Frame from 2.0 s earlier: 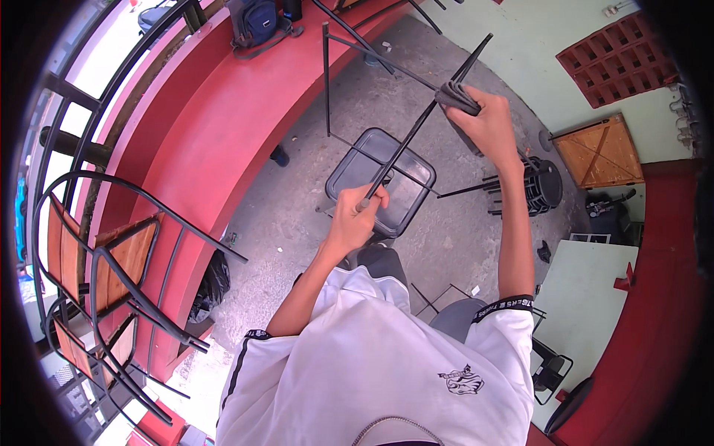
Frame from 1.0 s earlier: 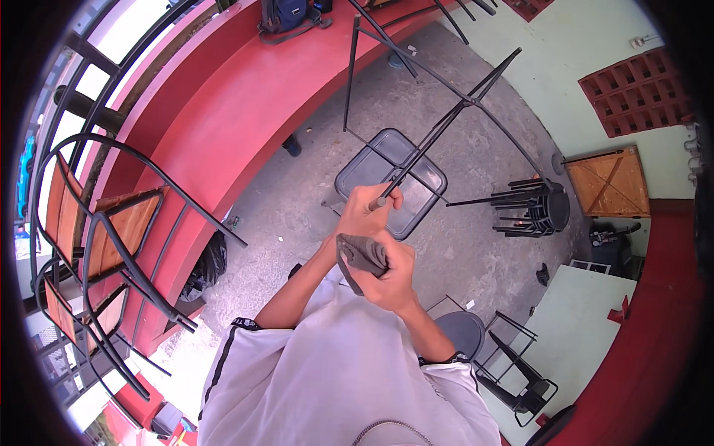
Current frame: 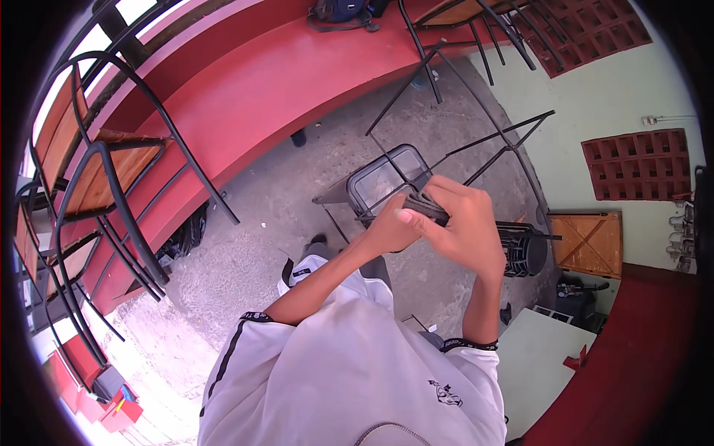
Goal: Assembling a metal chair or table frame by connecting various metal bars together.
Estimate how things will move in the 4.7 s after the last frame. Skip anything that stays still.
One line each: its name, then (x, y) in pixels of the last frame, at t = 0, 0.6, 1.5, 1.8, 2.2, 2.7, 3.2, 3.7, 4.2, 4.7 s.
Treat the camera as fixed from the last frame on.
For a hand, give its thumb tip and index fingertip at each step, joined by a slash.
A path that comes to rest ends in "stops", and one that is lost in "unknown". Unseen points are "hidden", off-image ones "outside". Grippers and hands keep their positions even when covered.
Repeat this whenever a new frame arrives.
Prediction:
black metal table frame: (460, 162) (463, 165) (463, 165) (468, 166) (461, 176) (448, 171) (446, 161) (415, 156) (403, 185) (410, 197)
dark grey cloth: (425, 209) (476, 215) (413, 237) (382, 198) (382, 183) (368, 199) (343, 211) (349, 224) (380, 260) (422, 268)
left hand: (429, 220)/(428, 213) (410, 231)/(419, 219) (520, 146)/(509, 137) (513, 140)/(506, 133) (510, 133)/(504, 132) (512, 129)/(504, 128) (511, 142)/(501, 138) (521, 152)/(531, 135) (630, 284)/(669, 306) (530, 278)/(550, 271)
right hand: (403, 215)/(434, 207) (496, 203)/(477, 191) (394, 251)/(416, 206) (370, 203)/(382, 192) (372, 195)/(381, 193) (361, 198)/(372, 199) (337, 215)/(343, 212) (344, 226)/(350, 223) (376, 261)/(381, 259) (415, 268)/(424, 264)

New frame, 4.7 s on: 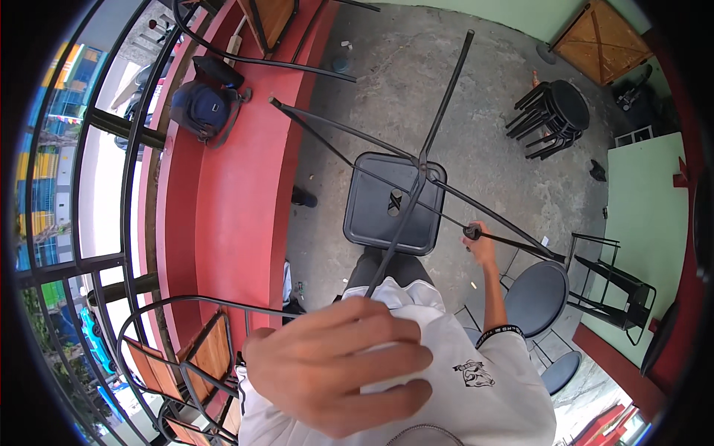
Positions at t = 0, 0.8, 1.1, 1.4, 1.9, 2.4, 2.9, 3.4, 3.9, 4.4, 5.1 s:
black metal table frame: (411, 184) (418, 182) (423, 179) (427, 184) (425, 176) (428, 178) (432, 192) (446, 191) (448, 193) (443, 196) (442, 191)
dark grey cloth: (472, 233) (467, 266) (421, 179) (407, 238) (405, 211) (372, 317) (356, 367) (346, 330) (370, 387) (361, 338) (418, 279)
left hand: (397, 390)/(418, 379) (465, 89)/(448, 66) (469, 90)/(460, 89) (473, 95)/(465, 96) (471, 90)/(457, 95) (471, 87)/(458, 99) (482, 93)/(476, 87) (496, 102)/(493, 83) (495, 101)/(487, 86) (490, 95)/(482, 88) (485, 90)/(478, 85)
right hand: (466, 238)/(471, 227) (466, 270)/(463, 252) (442, 219)/(414, 177) (418, 271)/(397, 233) (414, 249)/(396, 207) (365, 326)/(376, 302) (358, 379)/(362, 360) (341, 336)/(344, 313) (369, 402)/(375, 379) (360, 338)/(360, 336) (430, 276)/(425, 271)

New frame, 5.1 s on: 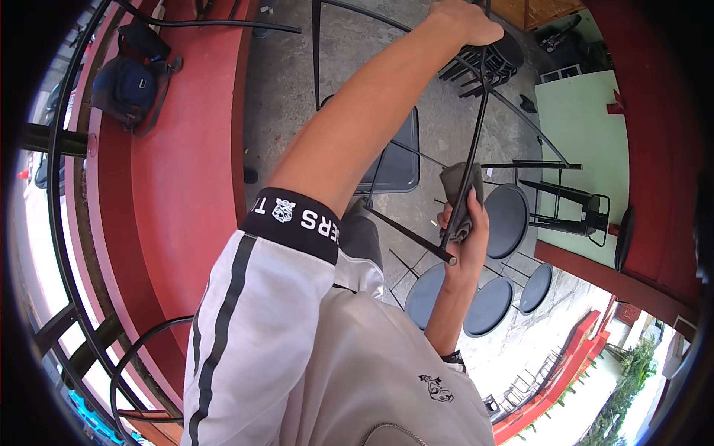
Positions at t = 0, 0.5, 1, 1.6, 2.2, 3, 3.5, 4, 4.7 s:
black metal table frame: (441, 117) (437, 116) (438, 112) (440, 119) (432, 124) (432, 111) (435, 109) (439, 135) (439, 147)
dark grey cloth: (462, 197) (472, 129) (449, 205) (414, 237) (414, 233) (413, 229) (462, 236) (530, 259) (500, 169)
left hand: (486, 25)/(469, 21) (485, 34)/(468, 26) (486, 34)/(469, 27) (489, 36)/(476, 25) (489, 39)/(474, 34) outside (316, 72)/(314, 97) (394, 224)/(349, 241) (398, 250)/(352, 263)
right hand: (476, 190)/(466, 188) (498, 118)/(477, 93) (467, 210)/(442, 182) (387, 230)/(401, 231) (357, 210)/(363, 206) (395, 237)/(408, 222) (450, 230)/(458, 226) (535, 253)/(545, 249) (487, 171)/(495, 155)

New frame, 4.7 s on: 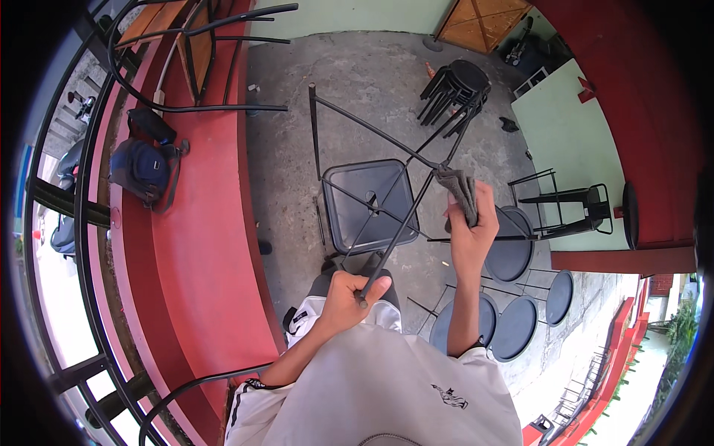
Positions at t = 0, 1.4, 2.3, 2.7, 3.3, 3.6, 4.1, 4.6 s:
dark grey cloth: (461, 195) (386, 302) (411, 297) (365, 310) (453, 260) (372, 308) (365, 311) (335, 295)
left hand: (389, 281)/(356, 300) (385, 293)/(372, 295) (390, 282)/(372, 293) (391, 292)/(373, 293) (389, 279)/(368, 297) (389, 284)/(379, 290) (373, 286)/(364, 280) (357, 301)/(363, 284)
right hand: (450, 200)/(454, 185) (394, 320)/(378, 295) (405, 318)/(390, 293) (378, 325)/(361, 307) (460, 263)/(443, 244) (360, 338)/(356, 298) (351, 315)/(363, 311) (332, 281)/(332, 275)

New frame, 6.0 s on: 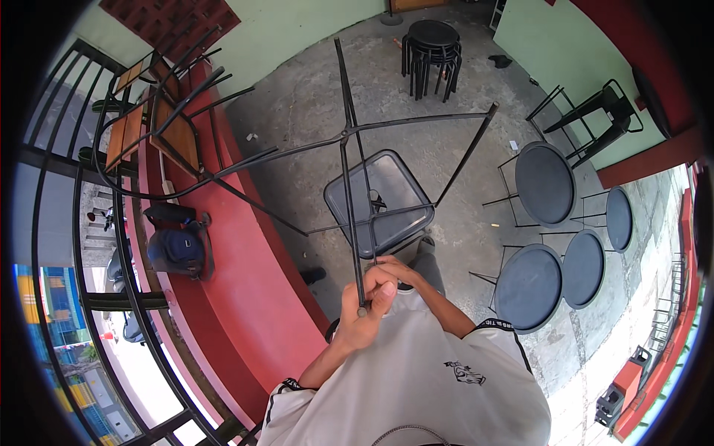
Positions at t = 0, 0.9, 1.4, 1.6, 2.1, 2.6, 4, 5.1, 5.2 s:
black metal table frame: (359, 178) (360, 150) (389, 152) (384, 159) (374, 172) (378, 167) (322, 200) (342, 205) (345, 204)
dark grey cloth: hidden (500, 206) (453, 230) (424, 244) (385, 245) (406, 216) (338, 129) (366, 196) (371, 195)
left hand: (390, 284)/(394, 293) (305, 236)/(313, 236) (370, 234)/(385, 234) (382, 237)/(391, 246) (396, 247)/(404, 254) (391, 261)/(388, 257) (317, 280)/(313, 306) (349, 288)/(339, 309) (350, 287)/(342, 307)
right hand: (375, 268)/(372, 266) (512, 215)/(504, 205) (468, 243)/(451, 229) (434, 254)/(419, 244) (386, 254)/(375, 242) (407, 229)/(388, 204) (339, 139)/(329, 120) (368, 191)/(363, 185) (372, 192)/(368, 186)

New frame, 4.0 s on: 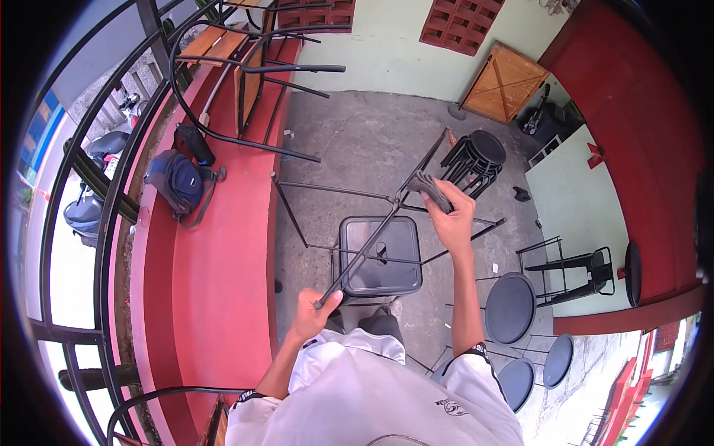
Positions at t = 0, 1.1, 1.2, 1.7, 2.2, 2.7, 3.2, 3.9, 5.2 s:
black metal table frame: (382, 232) (394, 245) (397, 246) (401, 243) (399, 236) (396, 236) (396, 241) (390, 243) (395, 231)
dark grey cloth: (431, 191) (412, 248) (416, 250) (474, 247) (421, 245) (368, 276) (362, 307) (348, 312) (360, 308)
left hand: (340, 291)/(317, 312) (362, 312)/(339, 325) (363, 311)/(343, 325) (364, 297)/(348, 310) (358, 291)/(341, 306) (358, 296)/(347, 304) (365, 312)/(357, 311) (371, 314)/(365, 310) (319, 312)/(325, 271)
right hand: (426, 197)/(428, 181) (417, 245)/(414, 239) (419, 248)/(418, 242) (472, 248)/(478, 230) (434, 256)/(423, 226) (377, 296)/(356, 269) (365, 324)/(349, 297) (335, 313)/(340, 309) (357, 306)/(350, 293)

